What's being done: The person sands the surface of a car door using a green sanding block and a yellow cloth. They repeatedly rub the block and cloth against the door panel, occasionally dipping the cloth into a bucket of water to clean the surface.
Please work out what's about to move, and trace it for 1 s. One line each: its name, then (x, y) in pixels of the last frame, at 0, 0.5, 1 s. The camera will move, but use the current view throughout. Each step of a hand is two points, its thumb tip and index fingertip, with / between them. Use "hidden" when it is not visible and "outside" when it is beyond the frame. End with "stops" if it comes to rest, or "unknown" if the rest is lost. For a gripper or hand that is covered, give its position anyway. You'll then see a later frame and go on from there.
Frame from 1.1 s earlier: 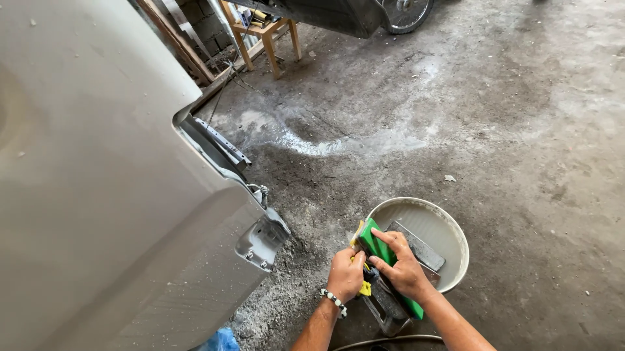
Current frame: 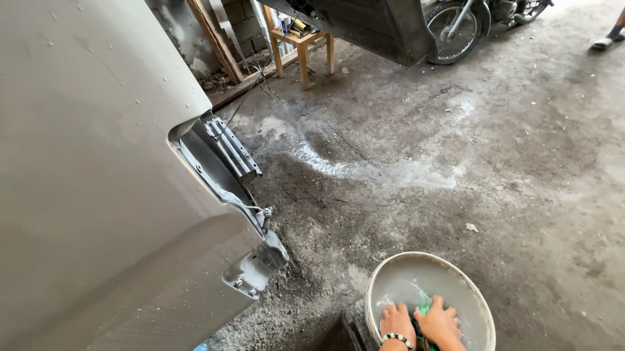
green sanding block: (425, 320) (418, 294) (411, 268)
yellow cloth: hidden (420, 314) (377, 286)
left hand: (409, 316)/(404, 308) (425, 316)/(412, 310) (388, 289)/(376, 282)

